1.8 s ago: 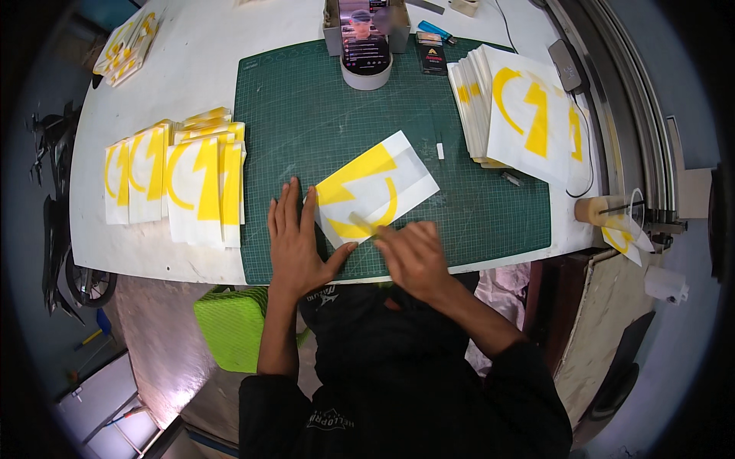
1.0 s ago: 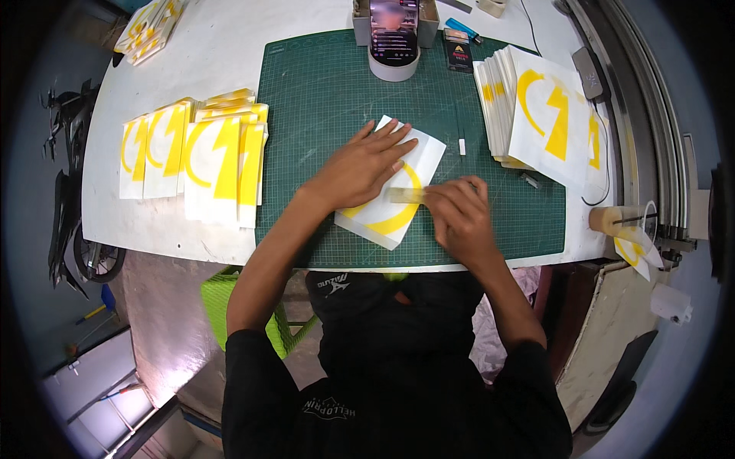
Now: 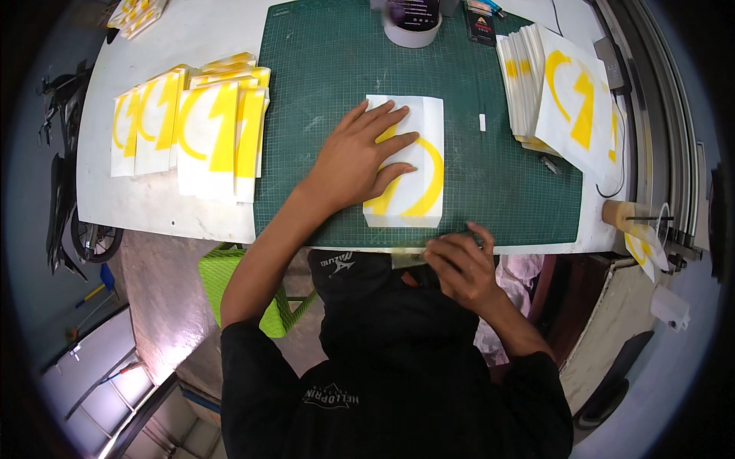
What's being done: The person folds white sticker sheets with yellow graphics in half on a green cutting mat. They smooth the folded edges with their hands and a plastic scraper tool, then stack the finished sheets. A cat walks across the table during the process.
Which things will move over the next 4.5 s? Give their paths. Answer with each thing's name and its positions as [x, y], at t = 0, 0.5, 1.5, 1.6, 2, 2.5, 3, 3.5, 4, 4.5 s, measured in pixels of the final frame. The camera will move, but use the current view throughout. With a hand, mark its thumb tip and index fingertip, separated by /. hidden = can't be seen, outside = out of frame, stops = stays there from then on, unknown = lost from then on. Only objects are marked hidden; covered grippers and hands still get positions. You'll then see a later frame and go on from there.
white sticker sheet with yellow logo: [405, 161] [401, 155] [404, 156] [400, 155] [415, 195] [429, 222] [436, 244] [428, 260] [423, 267] [417, 271]
translucent plastic scraper: [412, 257] [398, 209] [493, 159] [497, 159] [505, 168] stops
left hand: [406, 168]/[411, 136] [397, 156]/[403, 133] [391, 155]/[400, 134] [386, 161]/[389, 136] [407, 179]/[402, 148] [426, 194]/[426, 175] [426, 231]/[431, 205] [429, 233]/[429, 233] [413, 239]/[416, 237] [418, 256]/[419, 249]
right hand: [434, 269]/[427, 255] [418, 216]/[410, 198] [506, 174]/[513, 162] [504, 174]/[516, 164] [466, 206]/[471, 205] [480, 222]/[486, 198] [470, 244]/[477, 232] [455, 250]/[464, 239] [458, 255]/[458, 251] [432, 261]/[434, 257]

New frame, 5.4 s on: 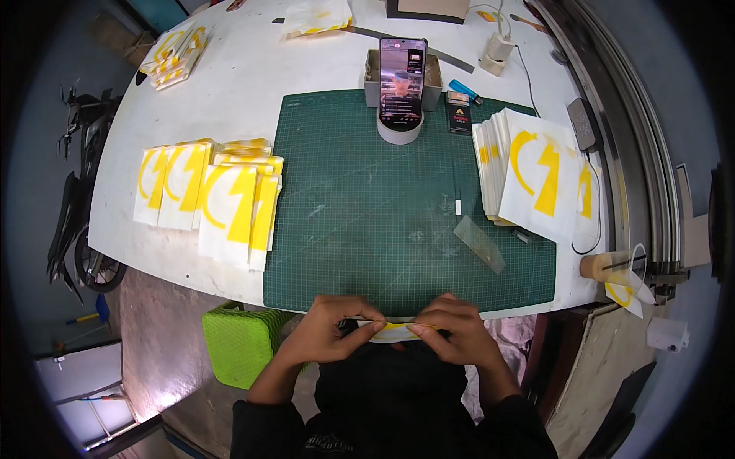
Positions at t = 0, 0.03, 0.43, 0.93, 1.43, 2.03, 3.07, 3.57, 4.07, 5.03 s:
white sticker sheet with yellow logo: [394, 332] [393, 332] [404, 329] [389, 316] [240, 222] [255, 218] [268, 204] [258, 198] [251, 217] [249, 232]
left hand: [377, 326]/[380, 322] [376, 327]/[379, 322] [375, 344]/[371, 319] [359, 341]/[361, 323] [224, 243]/[200, 225] [265, 222]/[244, 198] [288, 208]/[246, 167] [271, 198]/[235, 154] [248, 180]/[247, 155] [235, 186]/[238, 179]
right hand: [415, 330]/[413, 326] [413, 331]/[413, 327] [435, 322]/[435, 318] [437, 287]/[439, 276] [437, 294]/[439, 281] [411, 314]/[413, 305] [407, 316]/[409, 308] [405, 317]/[407, 309] [293, 220]/[300, 210] [273, 190]/[275, 183]

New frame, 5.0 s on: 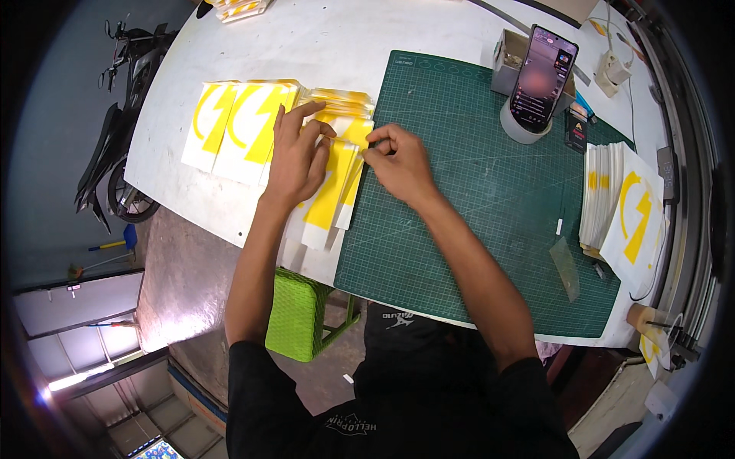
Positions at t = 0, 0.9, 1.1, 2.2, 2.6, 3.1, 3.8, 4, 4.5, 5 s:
white sticker sheet with yellow logo: [323, 193] [334, 169] [321, 161] [306, 158] stops
white sticker sheet with yellow logo: [635, 220] [635, 220] [635, 220] [635, 220] [635, 220] [635, 220] [639, 221] [571, 250] [491, 281] [471, 286]
left hand: [322, 141]/[328, 133] [343, 149]/[321, 108] [359, 190]/[322, 140] [345, 181]/[329, 138] [345, 181]/[325, 137] [368, 217]/[350, 169] [440, 291]/[438, 262] [456, 295]/[466, 256] [454, 265]/[451, 246] [460, 288]/[454, 267]
right hand: [367, 153]/[369, 145] [392, 141]/[399, 130] [488, 126]/[498, 115] [527, 82]/[563, 68] [524, 81]/[560, 65] [500, 133]/[541, 102] [622, 279]/[628, 272] [549, 319]/[556, 309] [524, 307]/[539, 298] [462, 321]/[488, 292]

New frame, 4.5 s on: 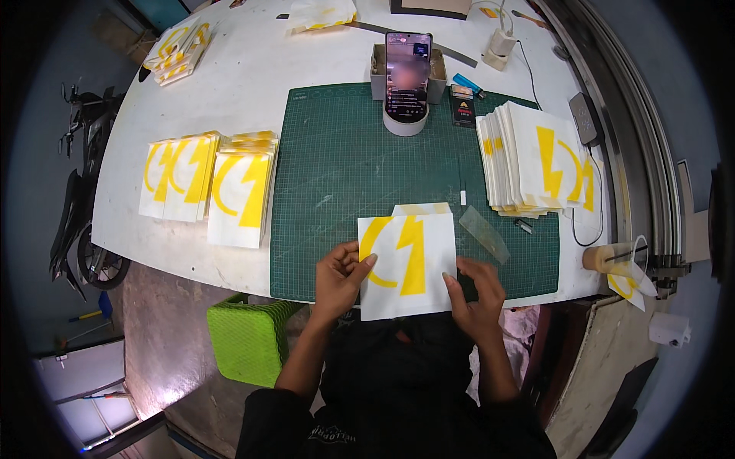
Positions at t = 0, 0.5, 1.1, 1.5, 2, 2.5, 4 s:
white sticker sheet with yellow logo: [407, 263] [383, 269] [387, 268] [403, 294] [391, 285] [405, 291] [390, 266]
white sticker sheet with yellow logo: [582, 179] [582, 179] [575, 163] [533, 156] stops
left hand: [370, 258]/[367, 243] [377, 274]/[367, 257] [352, 273]/[348, 266] [355, 274]/[366, 277] [335, 272]/[346, 265] [350, 286]/[342, 260] [323, 276]/[312, 254]
right hand: [450, 279]/[461, 266] [387, 304]/[402, 271] [580, 202]/[590, 192] [504, 265]/[520, 247] [440, 283]/[441, 268] [467, 286]/[473, 283] [486, 291]/[428, 239]

